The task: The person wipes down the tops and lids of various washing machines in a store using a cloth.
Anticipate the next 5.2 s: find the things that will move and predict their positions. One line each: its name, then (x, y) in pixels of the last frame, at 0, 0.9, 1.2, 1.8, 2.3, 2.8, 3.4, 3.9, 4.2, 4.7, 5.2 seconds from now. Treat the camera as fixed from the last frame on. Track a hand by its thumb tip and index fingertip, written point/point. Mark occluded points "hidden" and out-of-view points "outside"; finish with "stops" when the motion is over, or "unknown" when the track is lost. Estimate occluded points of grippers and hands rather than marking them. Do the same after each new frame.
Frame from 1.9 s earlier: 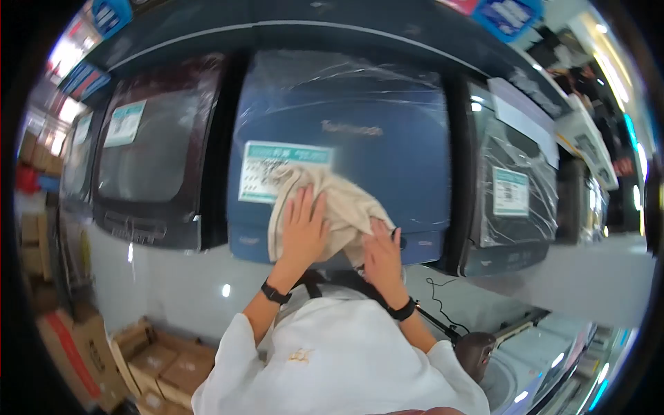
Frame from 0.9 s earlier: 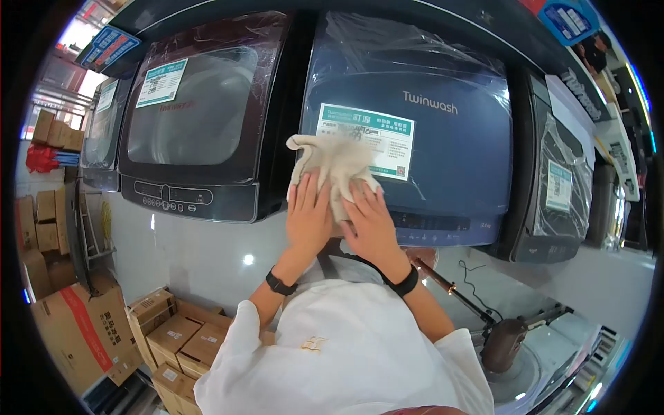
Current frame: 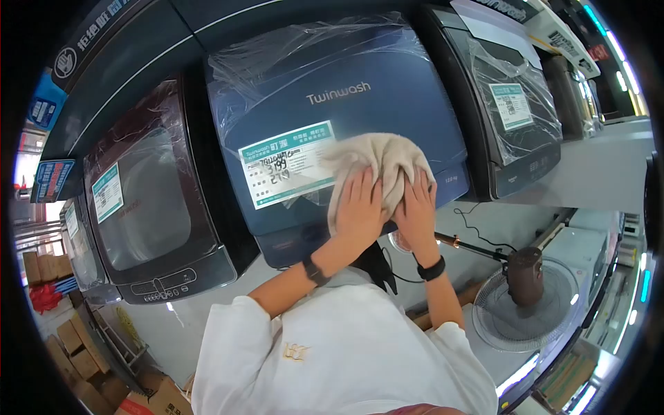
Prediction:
beige cleaning cloth: (382, 171) (415, 148) (429, 138) (420, 141) (343, 145) (286, 176) (311, 153) (320, 152) (354, 156) (450, 283) (465, 389)
left hand: (384, 213)/(381, 179) (419, 190)/(408, 157) (425, 182)/(420, 154) (419, 180)/(413, 152) (352, 171)/(333, 148) (291, 185)/(260, 175) (323, 168)/(292, 146) (346, 179)/(329, 155) (359, 197)/(353, 170) (436, 293)/(438, 290) (457, 393)/(461, 390)
right hand: (404, 197)/(403, 173) (444, 160)/(441, 149) (451, 156)/(450, 146) (451, 161)/(446, 148) (381, 186)/(373, 172) (321, 165)/(305, 154) (367, 134)/(354, 126) (366, 175)/(357, 162) (372, 199)/(370, 178) (437, 300)/(442, 289) (452, 395)/(463, 389)

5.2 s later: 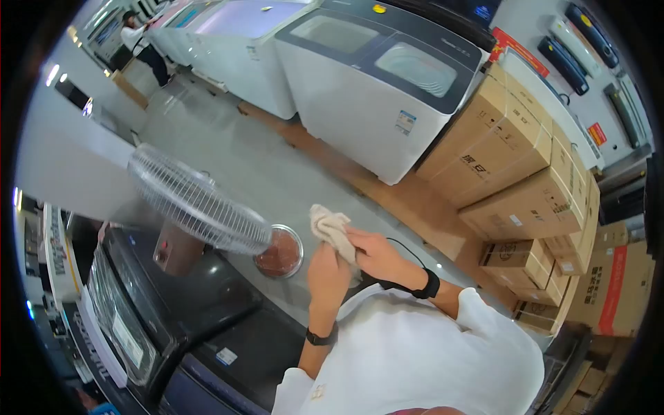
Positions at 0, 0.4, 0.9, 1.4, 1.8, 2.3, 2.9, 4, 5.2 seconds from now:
beige cleaning cloth: (333, 231) (383, 131) (397, 50) (410, 57) (409, 64) (385, 58) (382, 60) (371, 58) (420, 76)
left hand: (343, 248)/(338, 238) (352, 140)/(358, 128) (375, 53)/(384, 46) (392, 56)/(395, 48) (380, 71)/(387, 63) (354, 61)/(359, 57) (366, 70)/(376, 57) (352, 66)/(357, 50) (404, 79)/(414, 63)
right hand: (353, 249)/(334, 237) (404, 148)/(396, 129) (414, 75)/(415, 61) (430, 84)/(430, 79) (430, 91)/(433, 86) (389, 76)/(403, 70) (385, 71)/(393, 70) (377, 77)/(385, 65) (433, 89)/(444, 81)

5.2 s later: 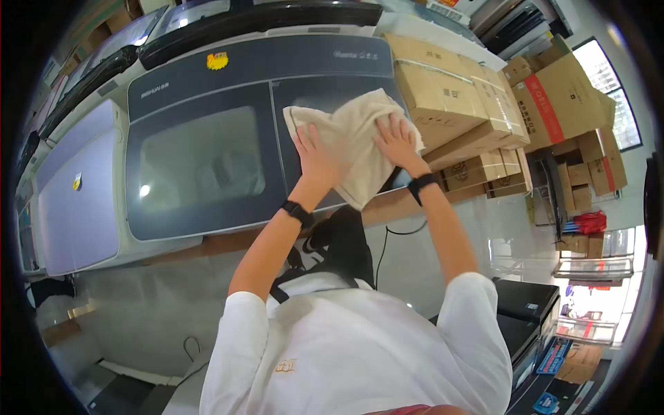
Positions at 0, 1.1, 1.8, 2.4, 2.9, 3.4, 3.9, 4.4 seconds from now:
beige cleaning cloth: (353, 140) (243, 190) (186, 186) (174, 193) (206, 191) (287, 184) (326, 174) (377, 164)
left hand: (345, 164)/(343, 132) (249, 230)/(224, 205) (165, 223)/(149, 208) (155, 225)/(139, 217) (186, 218)/(165, 207) (269, 201)/(252, 178) (326, 208)/(324, 178) (376, 196)/(375, 171)
right hand: (374, 144)/(378, 121) (285, 216)/(265, 197) (218, 175)/(197, 169) (205, 160)/(187, 158) (257, 180)/(233, 172) (322, 184)/(308, 165) (341, 214)/(338, 199) (390, 209)/(390, 192)

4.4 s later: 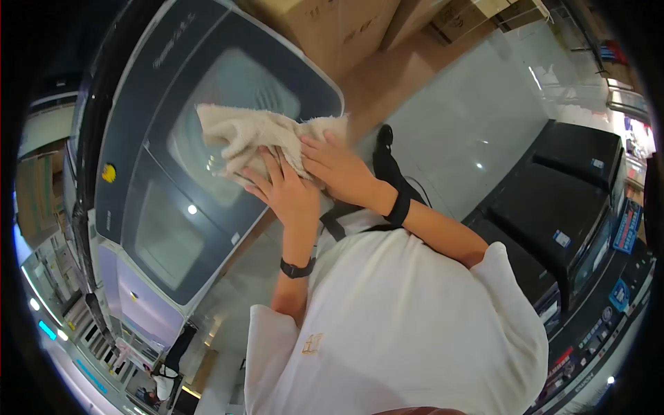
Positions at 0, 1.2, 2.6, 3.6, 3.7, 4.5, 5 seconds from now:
beige cleaning cloth: (270, 140) (304, 2) outside outside outside outside outside
left hand: (298, 172)/(277, 146) (335, 30)/(304, 9) outside outside outside outside (523, 8)/outside
right hand: (321, 179)/(303, 165) (354, 21)/outside outside outside outside outside (526, 9)/outside

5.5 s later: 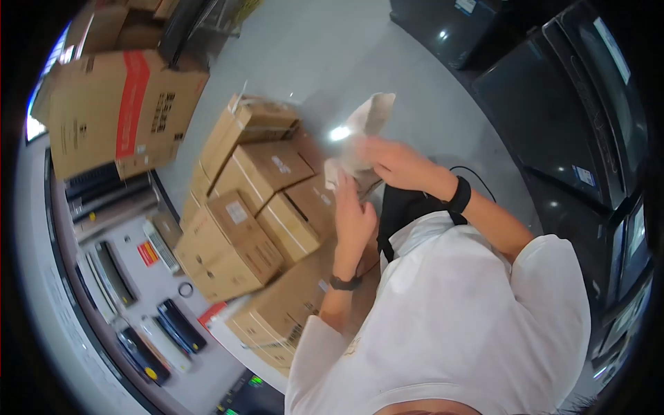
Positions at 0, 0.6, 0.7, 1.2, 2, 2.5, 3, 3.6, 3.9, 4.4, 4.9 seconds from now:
beige cleaning cloth: (358, 145) hidden hidden outside outside outside outside outside outside outside (580, 36)

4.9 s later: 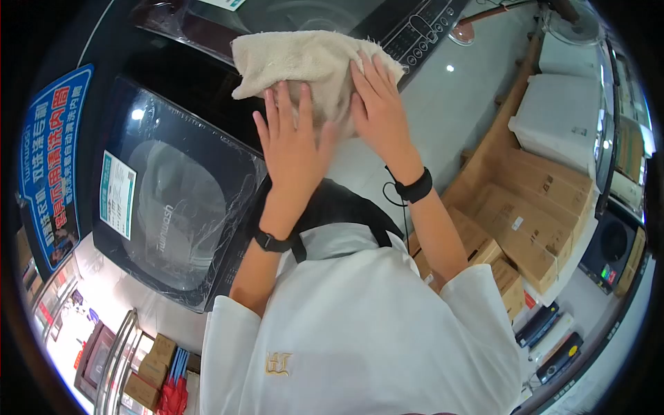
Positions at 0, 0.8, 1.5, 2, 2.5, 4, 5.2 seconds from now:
beige cleaning cloth: (311, 73) (336, 20) outside (312, 18) (279, 18) (349, 28) outside
left hand: (325, 121)/(303, 83) (347, 33)/outside (310, 22)/outside (354, 71)/(326, 34) (317, 77)/(283, 39) (360, 76)/(343, 31) (428, 1)/outside
right hand: (357, 89)/(355, 61) outside outside (390, 21)/(364, 18) (361, 32)/(319, 23) (421, 43)/(410, 27) outside

